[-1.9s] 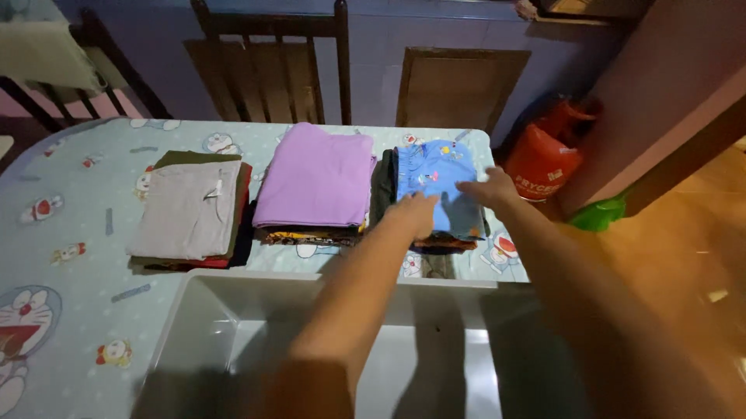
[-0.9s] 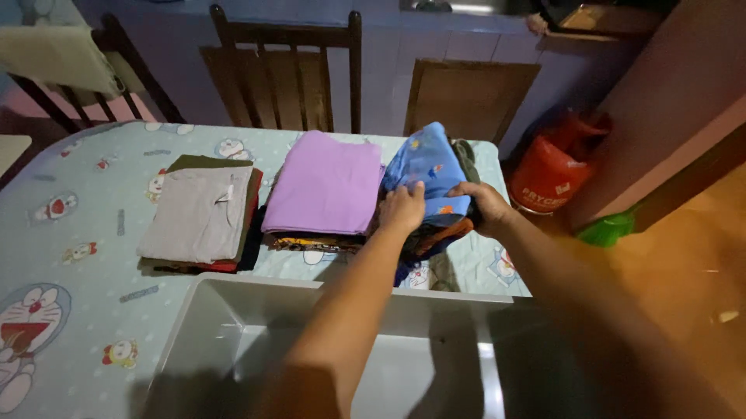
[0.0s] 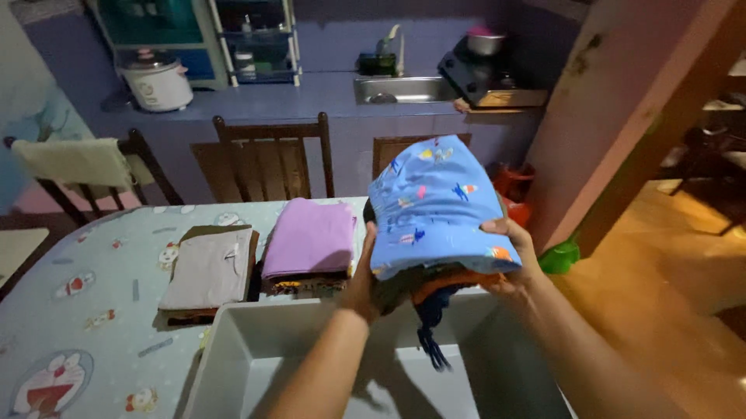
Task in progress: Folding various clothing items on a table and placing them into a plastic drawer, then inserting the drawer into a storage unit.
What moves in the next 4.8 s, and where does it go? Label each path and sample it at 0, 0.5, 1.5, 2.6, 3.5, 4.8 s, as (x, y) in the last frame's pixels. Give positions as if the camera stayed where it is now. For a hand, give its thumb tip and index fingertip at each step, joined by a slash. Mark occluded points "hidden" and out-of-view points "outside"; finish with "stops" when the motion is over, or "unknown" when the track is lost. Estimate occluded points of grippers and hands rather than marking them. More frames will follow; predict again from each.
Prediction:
clothes stack topped with blue printed shorts: (437, 215) (436, 288) (489, 400) (486, 394) (475, 383) (439, 329)
left hand: (365, 223)/(420, 225) (356, 290)/(422, 283) (438, 396)/(460, 392) (438, 390)/(421, 367) (494, 411)/(458, 333) (345, 236)/(337, 221)
right hand: (490, 226)/(456, 217) (498, 304)/(454, 285) (537, 405)/(521, 395) (500, 377)/(506, 342) (456, 388)/(469, 338) (359, 226)/(356, 233)

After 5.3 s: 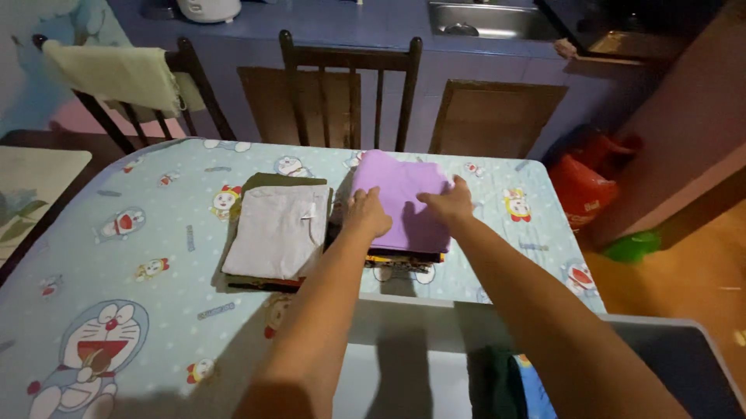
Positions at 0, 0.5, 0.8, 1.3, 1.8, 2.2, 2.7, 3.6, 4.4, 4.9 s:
clothes stack topped with purple garment: (402, 206) (400, 204) (395, 204) (391, 200) (401, 181) (435, 139) (488, 215) (429, 398) (412, 402) (393, 391)
left hand: (386, 218)/(374, 187) (386, 223)/(371, 203) (380, 218)/(367, 198) (371, 217)/(362, 200) (374, 181)/(358, 183) (367, 169)/(415, 193) (398, 196)/(424, 196) (368, 398)/(370, 392) outside/(402, 344) outside/(374, 335)
right hand: (421, 196)/(456, 175) (421, 200)/(416, 223) (412, 201)/(407, 228) (407, 201)/(400, 214) (421, 173)/(410, 183) (475, 122)/(459, 138) (562, 220)/(526, 226) outside (434, 410)/(478, 349) outside/(418, 335)

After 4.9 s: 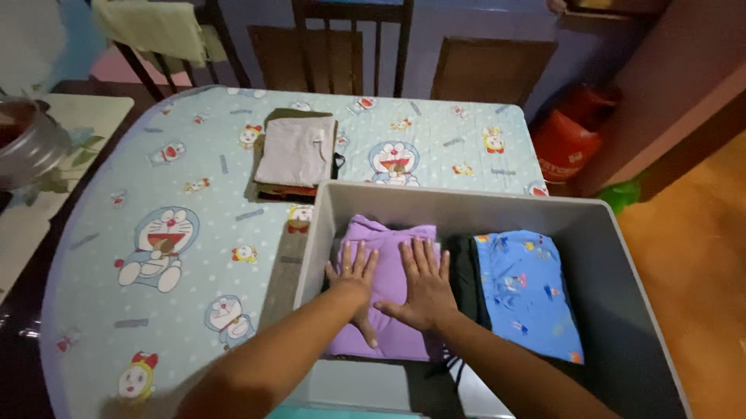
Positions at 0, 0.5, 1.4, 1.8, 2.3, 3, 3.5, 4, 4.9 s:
clothes stack topped with purple garment: (388, 289) (386, 286) (386, 280) (415, 290) stops
clothes stack topped with light grey garment: (296, 152) (296, 152) (296, 152) (296, 152) (296, 152) (309, 160) (316, 159) (314, 154) (316, 126)
left hand: (371, 347)/(372, 248) (367, 341)/(370, 245) (365, 324)/(369, 237) (343, 185)/(332, 166) (303, 156)/(299, 167) (312, 152)/(292, 149) (318, 155)/(324, 163) (313, 157)/(324, 167) (300, 120)/(305, 129)
right hand: (377, 305)/(407, 241) (374, 300)/(403, 238) (376, 293)/(401, 233) (368, 184)/(375, 173) (332, 139)/(373, 138) (325, 146)/(381, 151) (326, 145)/(362, 168) (327, 139)/(337, 149) (358, 115)/(347, 124)

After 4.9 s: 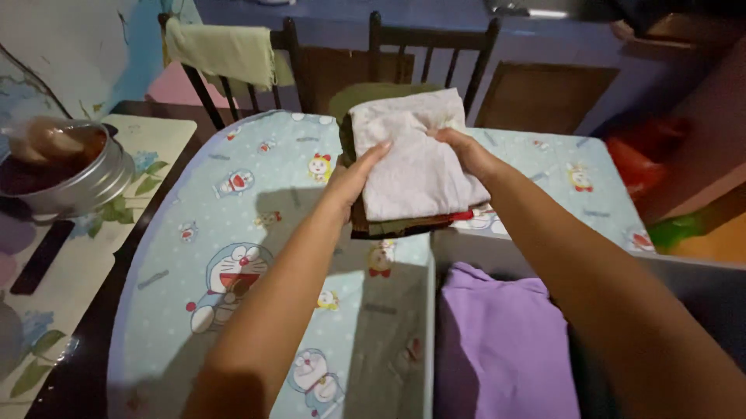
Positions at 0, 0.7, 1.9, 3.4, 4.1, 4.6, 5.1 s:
clothes stack topped with light grey garment: (414, 157) (601, 373) (581, 378) (609, 368) (607, 372) outside outside
grey plastic drawer with teal front: (589, 332) (589, 332) (589, 332) (589, 332) (589, 332) (589, 332) (528, 378)
left hand: (385, 146)/(378, 151) (490, 286)/(425, 269) (512, 323)/(493, 317) (547, 323)/(542, 280) (535, 324)/(532, 281) (391, 298)/(378, 249) (356, 306)/(333, 289)
right hand: (436, 138)/(418, 147) (541, 248)/(508, 254) (565, 324)/(533, 323) (548, 318)/(565, 277) (554, 321)/(567, 275) (652, 336)/(692, 280) (707, 375)/(733, 358)

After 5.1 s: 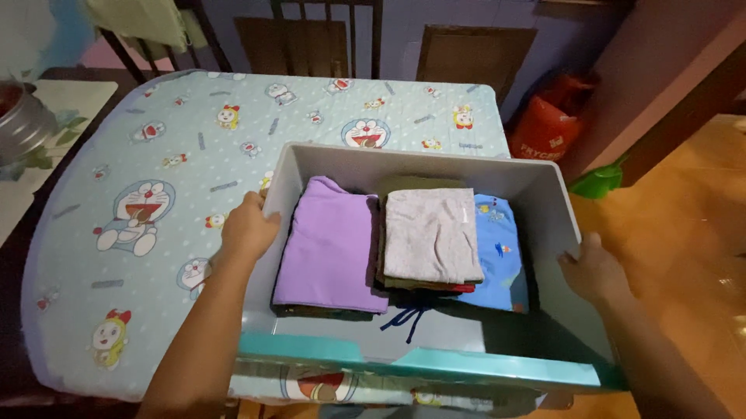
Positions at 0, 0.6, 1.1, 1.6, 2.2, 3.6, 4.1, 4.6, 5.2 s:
clothes stack topped with blue printed shorts: (497, 253) (497, 253) (490, 257) (479, 267) (396, 348) outside outside outside outside
clothes stack topped with purple garment: (331, 248) (331, 248) (319, 259) (300, 301) outside outside outside outside outside
clothes stack topped with light grey garment: (430, 236) (430, 236) (423, 244) (408, 269) (326, 375) outside outside outside outside
grey plastic drawer with teal front: (420, 265) (417, 275) (411, 274) (402, 292) (338, 362) outside outside outside outside
left hand: (277, 215)/(259, 204) (275, 234)/(267, 231) (272, 232)/(261, 233) (240, 276)/(226, 282) outside outside outside outside outside
right hand: (561, 255)/(583, 242) (568, 275)/(574, 282) (575, 286)/(566, 274) (554, 256)/(549, 245) (482, 249)/(468, 235) (215, 353)/(200, 352) (120, 413)/(98, 410) outside outside

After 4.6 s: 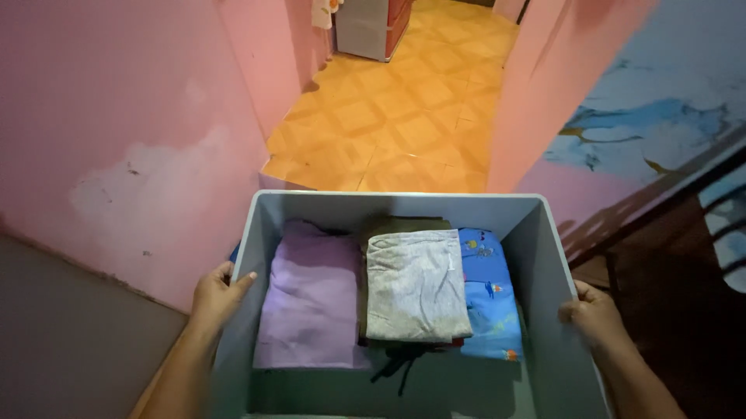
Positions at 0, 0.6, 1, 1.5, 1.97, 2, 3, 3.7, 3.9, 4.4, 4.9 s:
clothes stack topped with blue printed shorts: (488, 293) (484, 275) (480, 264) (473, 251) (462, 237) (462, 237) (472, 228) (471, 219) (468, 222) (478, 234) (473, 214)
clothes stack topped with purple garment: (312, 300) (311, 276) (313, 259) (317, 241) (311, 221) (311, 220) (327, 216) (325, 211) (323, 213) (338, 217) (331, 218)
clothes stack topped with light grey garment: (415, 286) (414, 266) (413, 255) (411, 243) (404, 226) (405, 225) (415, 222) (414, 213) (412, 216) (423, 226) (417, 214)
grey plastic drawer with teal front: (402, 308) (401, 283) (399, 267) (396, 247) (387, 229) (386, 229) (401, 218) (399, 216) (395, 218) (408, 225) (404, 217)
left hand: (252, 277)/(245, 280) (258, 250)/(246, 247) (264, 228)/(259, 222) (273, 207)/(265, 201) (271, 183)/(266, 183) (271, 181)/(265, 182) (287, 178)/(279, 179) (284, 173)/(272, 178) (285, 176)/(275, 179) (301, 179)/(291, 183) (290, 182)/(279, 187)
right hand: (563, 311)/(554, 292) (557, 295)/(548, 281) (549, 287)/(542, 271) (537, 279)/(535, 262) (525, 264)/(525, 252) (525, 264)/(525, 252) (529, 256)/(528, 243) (529, 245)/(528, 232) (526, 244)/(524, 232) (536, 265)/(534, 256) (531, 237)/(528, 229)

